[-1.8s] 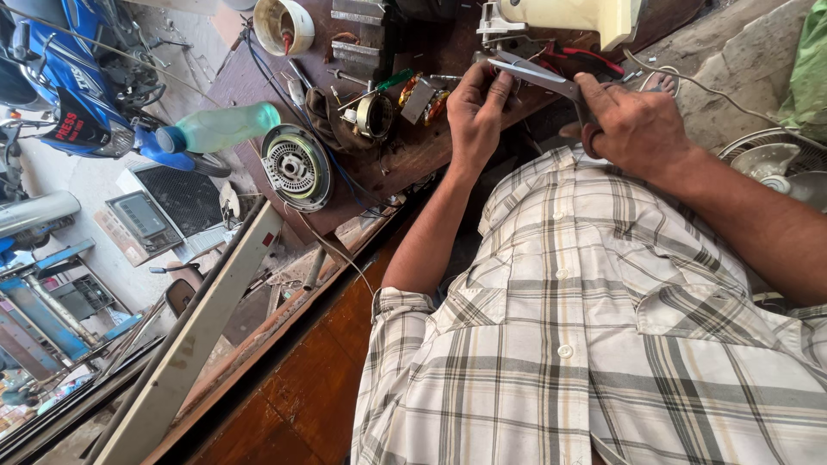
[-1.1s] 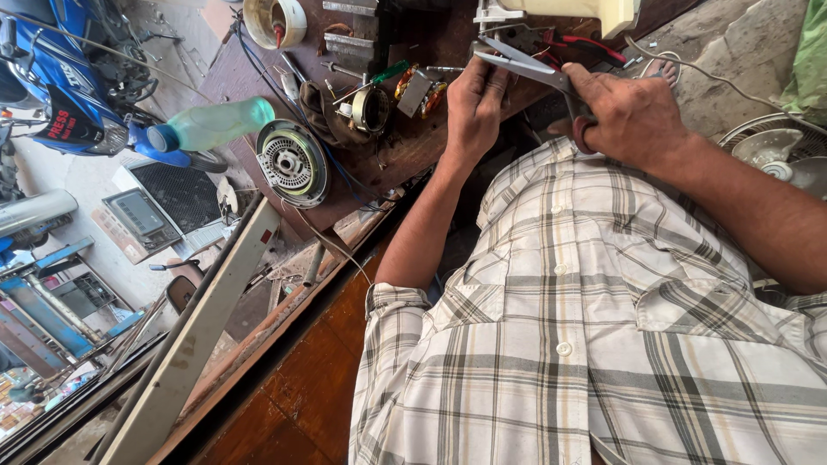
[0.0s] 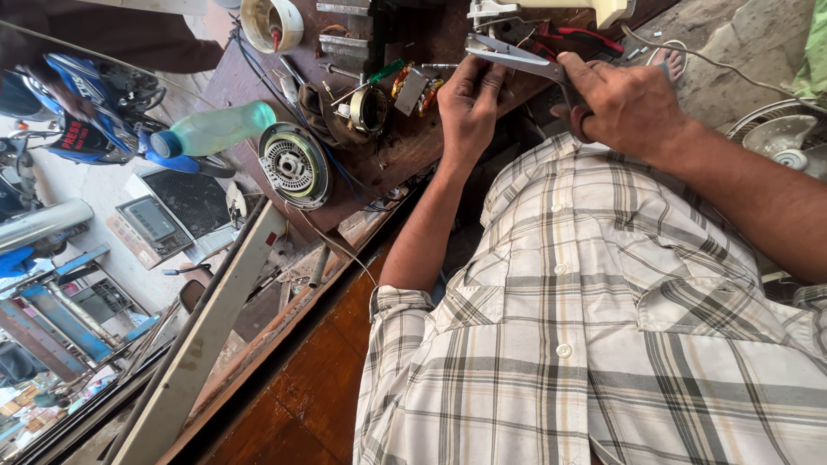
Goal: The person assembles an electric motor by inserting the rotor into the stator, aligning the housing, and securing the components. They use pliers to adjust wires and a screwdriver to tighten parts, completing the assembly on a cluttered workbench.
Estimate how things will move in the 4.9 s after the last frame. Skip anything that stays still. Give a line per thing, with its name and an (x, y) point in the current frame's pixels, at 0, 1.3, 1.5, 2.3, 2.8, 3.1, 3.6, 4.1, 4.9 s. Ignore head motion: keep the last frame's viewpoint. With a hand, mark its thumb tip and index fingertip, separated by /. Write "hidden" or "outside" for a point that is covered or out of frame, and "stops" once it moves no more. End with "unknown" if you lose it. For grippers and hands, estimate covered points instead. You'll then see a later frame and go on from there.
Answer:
large scissors with reddish handles: (550, 71) (556, 78) (554, 76) (565, 64) (562, 69) (562, 62) (561, 61) (561, 67) (593, 36)
white sleeved cable with thin wire ends: (488, 52) (506, 51) (507, 52) (493, 38) (496, 36) (493, 35) (488, 38) (494, 34) (488, 23)
left hand: (500, 66)/(504, 61) (515, 67)/(516, 50) (523, 73)/(525, 59) (503, 46)/(515, 38) (512, 54)/(511, 42) (507, 53)/(506, 37) (502, 55)/(508, 39) (513, 58)/(515, 51) (507, 41)/(493, 21)
right hand: (560, 111)/(570, 52) (550, 143)/(558, 67) (565, 135)/(563, 70) (577, 120)/(574, 61) (590, 120)/(575, 63) (566, 113)/(583, 48) (581, 100)/(577, 43) (575, 126)/(574, 61) (567, 120)/(582, 44)

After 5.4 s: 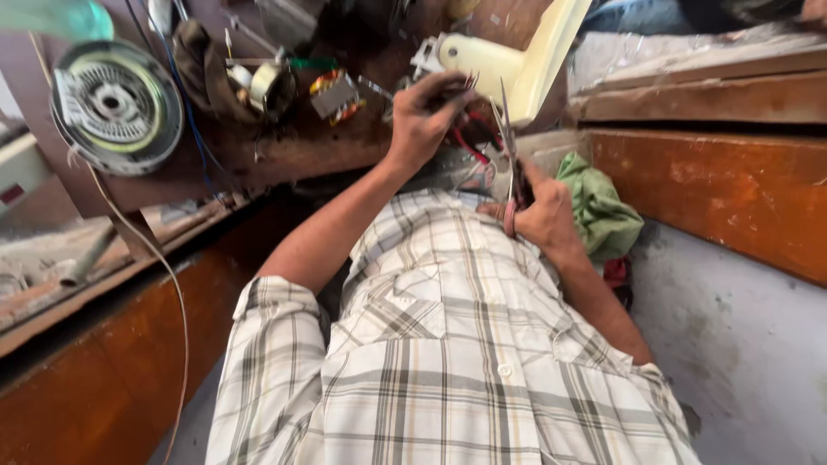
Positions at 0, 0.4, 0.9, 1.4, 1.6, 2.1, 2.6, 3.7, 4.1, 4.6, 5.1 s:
large scissors with reddish handles: (510, 155) (519, 147) (517, 163) (501, 150) (504, 140) (494, 136) (499, 124) (498, 154) (519, 136) stops
white sleeved cable with thin wire ends: (468, 83) (480, 92) (484, 95) (463, 110) (464, 105) (459, 106) (451, 95) (473, 126) (485, 117) (470, 93) (477, 92)
left hand: (466, 99)/(464, 83) (479, 102)/(479, 86) (482, 105)/(485, 96) (473, 119)/(477, 110) (475, 116)/(480, 107) (466, 118)/(478, 117) (462, 111)/(468, 107) (488, 146)/(472, 128) (495, 126)/(474, 110) (481, 110)/(481, 86) (476, 106)/(478, 85)
right hand: (482, 211)/(510, 156) (509, 193)/(523, 143) (497, 203)/(515, 161) (479, 198)/(497, 140) (500, 179)/(508, 132) (483, 188)/(504, 132) (495, 161)/(519, 115) (486, 205)/(498, 156) (484, 188)/(507, 140) (495, 190)/(528, 137) (504, 194)/(519, 145)

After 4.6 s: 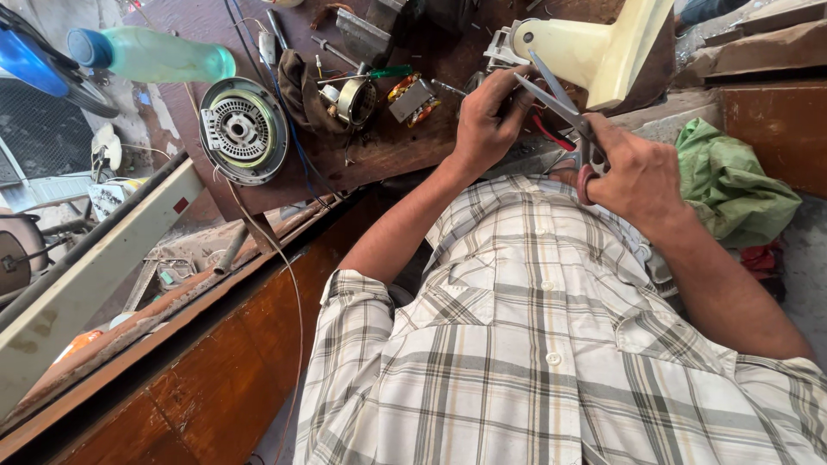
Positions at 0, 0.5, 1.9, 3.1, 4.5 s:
large scissors with reddish handles: (575, 120) (572, 121) (569, 129) (598, 117) (571, 109)
white sleeved cable with thin wire ends: (521, 78) (529, 76) (538, 79) (532, 58) (523, 77)
left hand: (533, 94)/(533, 68) (528, 90)/(530, 68) (537, 98)/(540, 82) (525, 71)/(524, 56) (526, 87)/(534, 85)
right hand: (551, 177)/(587, 119) (562, 181)/(579, 129) (556, 188)/(566, 132) (569, 161)/(587, 111) (559, 158)/(582, 100)

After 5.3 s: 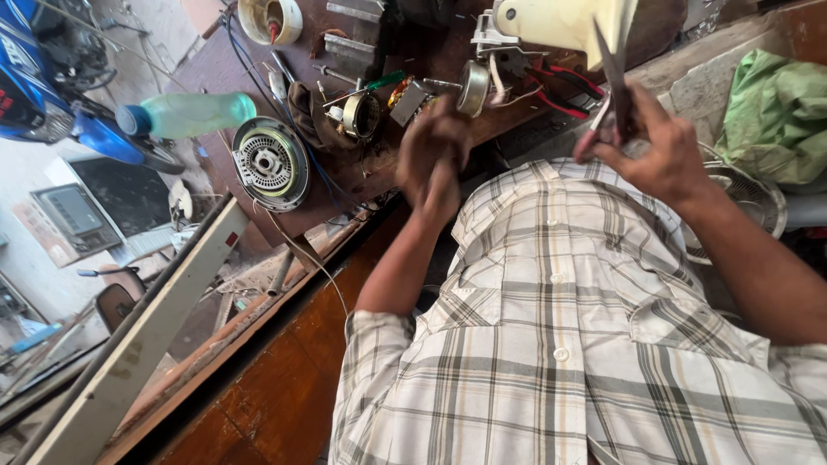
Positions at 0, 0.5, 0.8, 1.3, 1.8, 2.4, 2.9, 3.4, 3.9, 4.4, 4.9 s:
large scissors with reddish handles: (615, 90) (436, 159) (344, 127) (321, 149) stops
white sleeved cable with thin wire ends: (500, 88) (500, 88) (525, 144) (537, 116) (536, 102) (527, 100) (535, 99) (532, 95) (534, 99) (547, 125) (547, 125)
left hand: (443, 147)/(433, 113) (450, 160)/(472, 143) (348, 139)/(341, 151) (527, 183)/(528, 153) (569, 146)/(577, 126) (565, 149)/(580, 129) (577, 143)/(583, 123) (571, 147)/(579, 127) (578, 143)/(581, 124) (519, 146)/(497, 107) (371, 136)/(343, 116)
right hand: (599, 142)/(626, 79) (516, 182)/(509, 167) (537, 160)/(539, 152) (555, 149)/(561, 121) (604, 143)/(600, 133) (583, 151)/(584, 140) (591, 135)/(605, 132) (599, 130)/(588, 143) (581, 153)/(593, 150) (643, 121)/(634, 137) (598, 130)/(603, 135)

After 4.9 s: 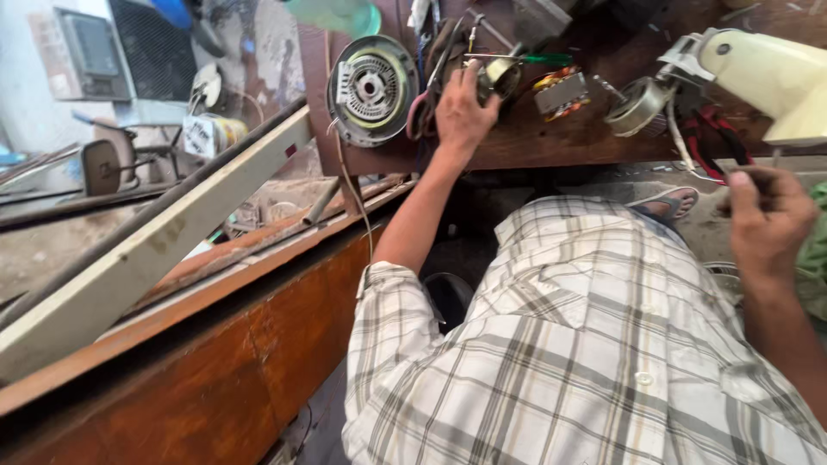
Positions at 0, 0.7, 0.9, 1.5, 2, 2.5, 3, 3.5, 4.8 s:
round hollow metal motor housing: (496, 78) (445, 79) (444, 91) (456, 60) (416, 108) (492, 241) (570, 289) (627, 239) (676, 201)
white sleeved cable with thin wire ends: (682, 149) (682, 149) (682, 149) (682, 149) (682, 149) (659, 145) (665, 133) (721, 132) (721, 140)
left hand: (488, 95)/(472, 63) (436, 86)/(436, 72) (450, 107)/(446, 96) (410, 74)/(429, 21) (400, 103)/(437, 76) (464, 234)/(504, 206) (522, 260)/(565, 242) (595, 186)/(641, 206) (649, 160)/(674, 178)
right hand: (733, 180)/(733, 187) (526, 129)/(533, 102) (480, 108)/(503, 62) (517, 18)/(505, 23) (454, 69)/(461, 30) (667, 194)/(652, 174) (636, 173)/(630, 165) (707, 174)/(695, 168) (716, 189)/(690, 150)

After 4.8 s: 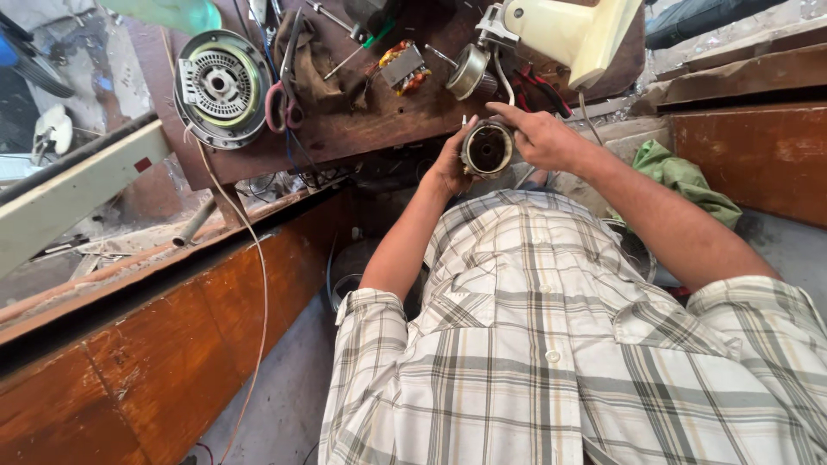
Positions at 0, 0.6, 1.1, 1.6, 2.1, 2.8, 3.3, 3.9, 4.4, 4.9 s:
round hollow metal motor housing: (487, 147) (507, 128) (492, 138) (495, 131) (492, 151) (427, 198) (399, 203) (383, 201) (373, 194) (394, 142)
stator with orange and yellow windings: (403, 67) (403, 67) (403, 67) (403, 67) (403, 67) (412, 75) (412, 68) (433, 109) stops
white sleeved cable with thin wire ends: (507, 88) (543, 57) (535, 77) (498, 85) (503, 113) stops
left hand: (471, 120)/(496, 134) (489, 106)/(516, 118) (477, 115)/(502, 117) (477, 111)/(499, 122) (473, 127)/(498, 135) (407, 182)/(435, 179) (364, 193)/(399, 184) (351, 187)/(388, 181) (341, 184)/(373, 172) (363, 150)/(391, 135)
right hand: (517, 134)/(490, 102) (523, 120)/(519, 113) (508, 134)/(509, 121) (502, 150)/(505, 141) (532, 116)/(520, 97) (395, 110)/(418, 37) (410, 107)/(418, 60) (433, 139)/(429, 91) (400, 94)/(404, 85) (400, 118)/(393, 113)

